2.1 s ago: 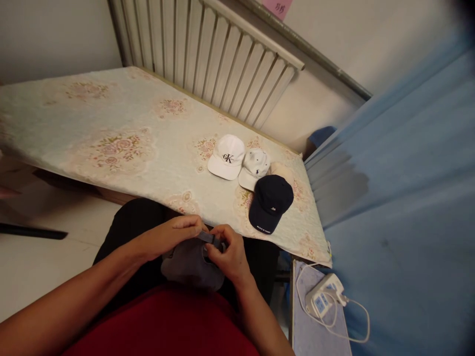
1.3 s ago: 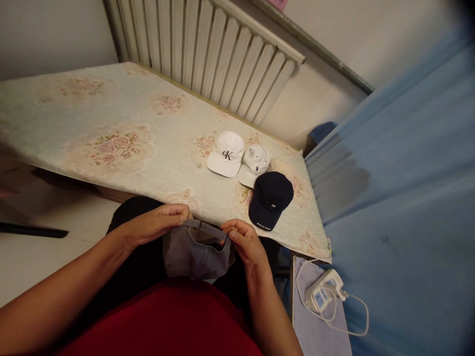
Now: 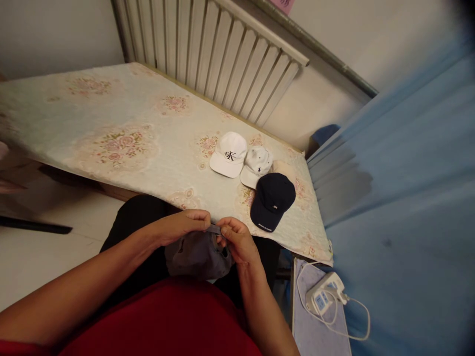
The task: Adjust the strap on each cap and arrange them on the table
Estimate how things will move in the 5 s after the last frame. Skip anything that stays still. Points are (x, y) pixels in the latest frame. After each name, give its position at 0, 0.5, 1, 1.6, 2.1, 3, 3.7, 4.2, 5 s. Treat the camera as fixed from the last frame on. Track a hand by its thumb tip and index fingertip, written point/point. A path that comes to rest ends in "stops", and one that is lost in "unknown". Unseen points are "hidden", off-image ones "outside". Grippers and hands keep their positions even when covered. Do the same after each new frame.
left hand: (212, 227)/(203, 230) (210, 229)/(203, 234) (210, 230)/(203, 234) (213, 232)/(209, 234) (213, 239)/(213, 234) (209, 239)/(211, 239) (214, 238)/(211, 239) stops
right hand: (221, 229)/(218, 226) (214, 240)/(214, 229) (216, 240)/(215, 231) (215, 241)/(220, 234) (221, 230)/(221, 235) (221, 232)/(222, 232) (217, 233)/(219, 232) (218, 235)/(218, 234) (217, 235)/(215, 237)

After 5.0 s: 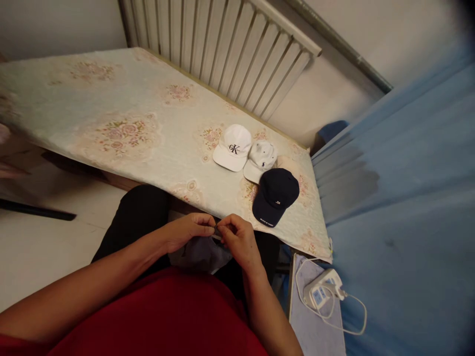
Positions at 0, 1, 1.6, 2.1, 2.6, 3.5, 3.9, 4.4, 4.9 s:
right hand: (220, 227)/(218, 229) (222, 230)/(220, 231) (222, 229)/(219, 231) (219, 233)/(216, 228) (220, 232)/(214, 230) (217, 232)/(212, 237) (218, 235)/(215, 226) stops

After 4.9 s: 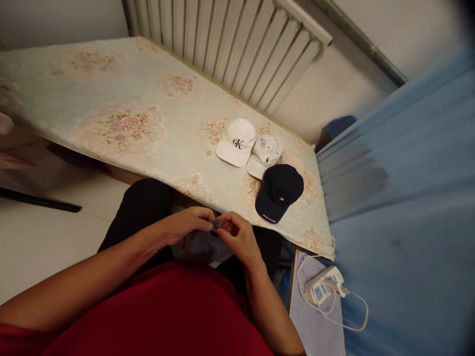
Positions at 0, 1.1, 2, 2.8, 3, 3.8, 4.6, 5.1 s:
left hand: (214, 229)/(213, 228) (214, 228)/(214, 229) (214, 229)/(211, 225) (210, 230)/(206, 230) (206, 232)/(203, 231) (216, 232)/(211, 238) (219, 228)/(213, 236) (213, 227)/(208, 234)
right hand: (218, 231)/(216, 222) (214, 232)/(215, 221) (215, 232)/(214, 226) (216, 233)/(215, 227) (217, 234)/(216, 228) (218, 235)/(216, 227) (223, 231)/(223, 231) (227, 223)/(227, 230)

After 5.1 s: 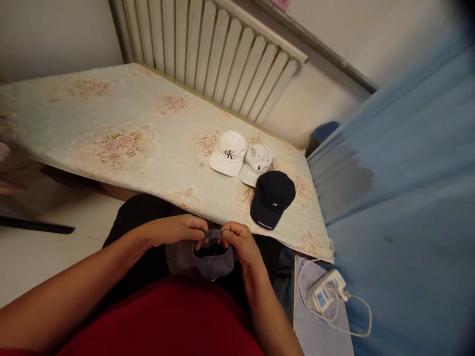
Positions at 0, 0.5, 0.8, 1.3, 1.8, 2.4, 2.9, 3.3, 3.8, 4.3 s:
gray "Always" baseball cap: (200, 256) (199, 258) (199, 257) (199, 255) (194, 248) (189, 245) (190, 244) (203, 226) (218, 205) (199, 228)
left hand: (207, 238)/(202, 245) (205, 234)/(196, 243) (209, 233)/(201, 239) (214, 231)/(203, 235) (210, 228)/(202, 231) (205, 224)/(197, 227) (206, 225)/(199, 230) (207, 199)/(207, 204) (193, 224)/(195, 231) (184, 205)/(196, 200)
right hand: (221, 233)/(221, 240) (218, 236)/(218, 242) (216, 236)/(217, 241) (215, 232)/(219, 239) (215, 234)/(218, 240) (215, 240)/(213, 241) (219, 245)/(220, 243) (232, 229)/(233, 227) (242, 214)/(241, 204) (231, 230)/(228, 214)

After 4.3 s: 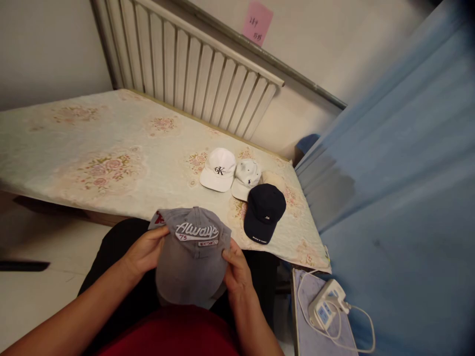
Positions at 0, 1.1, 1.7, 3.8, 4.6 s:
gray "Always" baseball cap: (191, 252) (198, 262) (205, 223) (207, 211) (199, 210)
left hand: (175, 229)/(188, 222) (185, 232)/(196, 234) (190, 198)/(199, 192) (202, 176)/(213, 175) (203, 176)/(213, 175)
right hand: (224, 252)/(221, 234) (229, 245)/(229, 231) (231, 218)/(234, 209) (226, 193)/(226, 191) (214, 199)/(208, 194)

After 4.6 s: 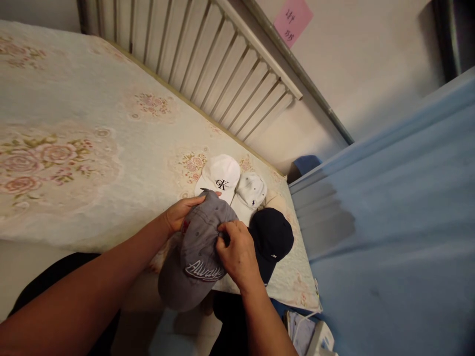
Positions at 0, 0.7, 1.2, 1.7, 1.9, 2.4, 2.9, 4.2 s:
gray "Always" baseball cap: (199, 251) (202, 249) (201, 252) (200, 254) (201, 254) (210, 243) (214, 231) (213, 228)
left hand: (209, 198)/(220, 195) (206, 198)/(219, 194) (206, 202)/(220, 198) (208, 204)/(219, 205) (209, 207)/(215, 208) (210, 204)/(215, 204) (208, 197)/(214, 195) (199, 203)/(198, 200)
right hand: (224, 238)/(217, 230) (245, 228)/(244, 223) (227, 230)/(223, 230) (231, 227)/(227, 223) (235, 226)/(235, 218) (240, 208)/(241, 203) (238, 198)/(238, 192) (242, 255)/(238, 252)

